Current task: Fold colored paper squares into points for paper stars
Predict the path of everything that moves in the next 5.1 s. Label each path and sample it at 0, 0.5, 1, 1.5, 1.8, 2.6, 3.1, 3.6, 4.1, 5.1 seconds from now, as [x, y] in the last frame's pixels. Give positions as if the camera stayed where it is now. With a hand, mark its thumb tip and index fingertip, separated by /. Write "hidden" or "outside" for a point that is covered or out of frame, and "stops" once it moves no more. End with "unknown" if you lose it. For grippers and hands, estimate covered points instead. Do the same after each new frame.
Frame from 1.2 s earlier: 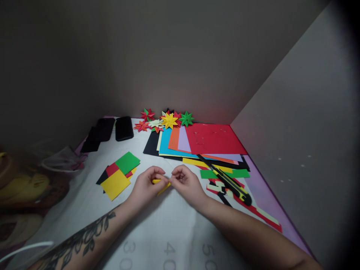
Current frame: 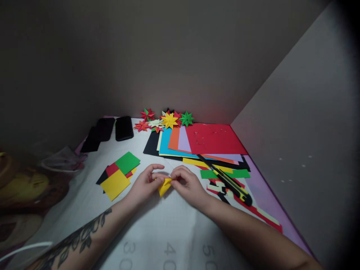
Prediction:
folded yellow paper point: [165, 186] [164, 187] [162, 182] [162, 179] [164, 176] [165, 185] [164, 182] [170, 178] [170, 176] [171, 173]
left hand: [167, 177]/[163, 168] [168, 177]/[163, 169] [168, 179]/[165, 173] [168, 182]/[165, 173] [167, 181]/[162, 171] [166, 181]/[164, 175] [161, 175]/[160, 175] [159, 180]/[166, 178] [162, 183]/[164, 181] [164, 180]/[161, 184]
right hand: [173, 181]/[171, 182] [172, 183]/[170, 185] [173, 183]/[166, 187] [172, 182]/[174, 176] [173, 178]/[178, 172] [175, 178]/[177, 173] [171, 184]/[164, 182] [175, 178]/[172, 176] [174, 180]/[173, 178] [174, 176]/[176, 178]

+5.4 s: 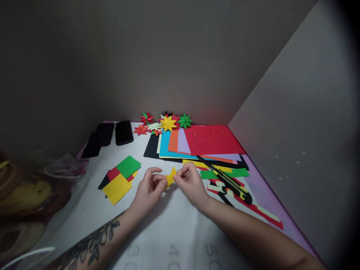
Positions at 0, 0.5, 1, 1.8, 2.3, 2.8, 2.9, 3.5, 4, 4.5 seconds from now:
folded yellow paper point: [170, 178] [170, 188] [161, 176] [168, 187] [170, 182] [171, 183] [172, 181] [176, 185] [172, 177] [171, 182]
left hand: [166, 180]/[162, 173] [170, 186]/[166, 175] [161, 175]/[155, 168] [166, 181]/[164, 171] [164, 178]/[164, 171] [166, 181]/[165, 179] [166, 181]/[166, 180] [168, 185]/[167, 186] [163, 179]/[164, 180] [166, 183]/[167, 183]
right hand: [175, 176]/[183, 174] [172, 181]/[177, 177] [173, 180]/[176, 177] [171, 185]/[173, 182] [176, 181]/[179, 177] [175, 187]/[172, 178] [178, 182]/[174, 174] [178, 174]/[179, 180] [175, 175]/[175, 177] [173, 178]/[172, 178]

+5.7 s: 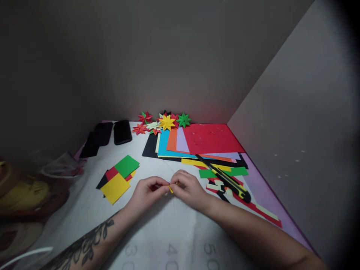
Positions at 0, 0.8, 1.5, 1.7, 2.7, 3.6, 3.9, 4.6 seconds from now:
folded yellow paper point: [171, 189] [169, 184] [169, 190] [165, 183] [161, 179] [167, 191] [176, 172] [173, 172]
left hand: [169, 187]/[169, 188] [165, 180]/[166, 185] [167, 183]/[167, 186] [167, 185]/[165, 176] [157, 174]/[157, 180] [160, 179]/[159, 184] [135, 164]/[134, 168] [122, 200]/[124, 193]
right hand: [172, 184]/[171, 189] [172, 185]/[166, 185] [171, 185]/[173, 189] [171, 183]/[173, 186] [173, 180]/[175, 183] [167, 184]/[169, 188] [178, 168]/[181, 167] [178, 168]/[174, 171]

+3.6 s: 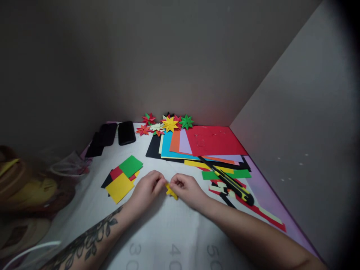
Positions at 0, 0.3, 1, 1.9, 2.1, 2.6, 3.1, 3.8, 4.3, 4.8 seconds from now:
folded yellow paper point: [171, 191] [180, 173] [175, 174] [173, 172] stops
yellow paper square: [119, 187] [119, 187] [117, 190] [131, 195] [137, 197] [136, 202] [139, 205] [141, 207] stops
left hand: [164, 179]/[163, 184] [140, 163]/[139, 168] [127, 199]/[128, 192] [132, 192]/[131, 199] [140, 197]/[139, 200] [142, 201]/[142, 196] [145, 210]/[144, 207] [142, 207]/[139, 219] [142, 209]/[139, 222] [142, 209]/[139, 223]
right hand: [171, 185]/[173, 188] [182, 169]/[185, 168] [181, 169]/[177, 171] [159, 203]/[148, 200] [158, 205]/[148, 203] [151, 201]/[154, 200] [151, 200]/[158, 200] stops

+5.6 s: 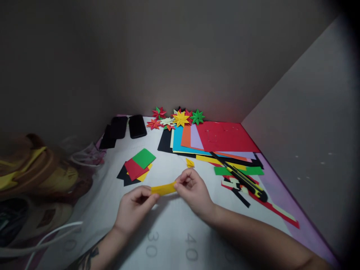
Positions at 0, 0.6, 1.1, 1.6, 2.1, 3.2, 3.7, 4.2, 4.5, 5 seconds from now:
left hand: [157, 194]/[154, 201] [158, 193]/[150, 203] [158, 192]/[148, 190] [158, 194]/[151, 192] [159, 196]/[150, 192] [160, 195]/[154, 180] [161, 198]/[156, 190] [154, 192]/[151, 186] [153, 193]/[153, 187] [158, 195]/[164, 191]
right hand: [175, 184]/[182, 181] [175, 185]/[183, 184] [175, 185]/[182, 184] [163, 198]/[166, 183] [173, 179]/[176, 183] [172, 184]/[175, 187] [164, 196]/[166, 194] [181, 180]/[181, 180] [177, 187]/[171, 192] [181, 189]/[170, 186]

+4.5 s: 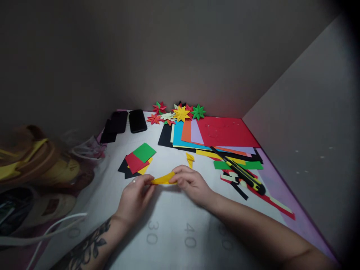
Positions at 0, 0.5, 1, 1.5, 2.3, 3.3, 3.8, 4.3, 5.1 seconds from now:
left hand: [153, 186]/[153, 180] [158, 187]/[164, 184] [155, 189]/[164, 178] [156, 195]/[167, 187] [156, 198]/[169, 184] [159, 198]/[170, 186] [157, 198]/[168, 184] [159, 186]/[163, 185] [164, 178]/[162, 183]
right hand: [177, 179]/[171, 184] [180, 182]/[169, 178] [172, 183]/[169, 187] [175, 178]/[173, 182] [174, 174]/[173, 177] [172, 175]/[173, 176] [177, 185]/[169, 185] [179, 188]/[167, 186] [180, 190]/[169, 190]

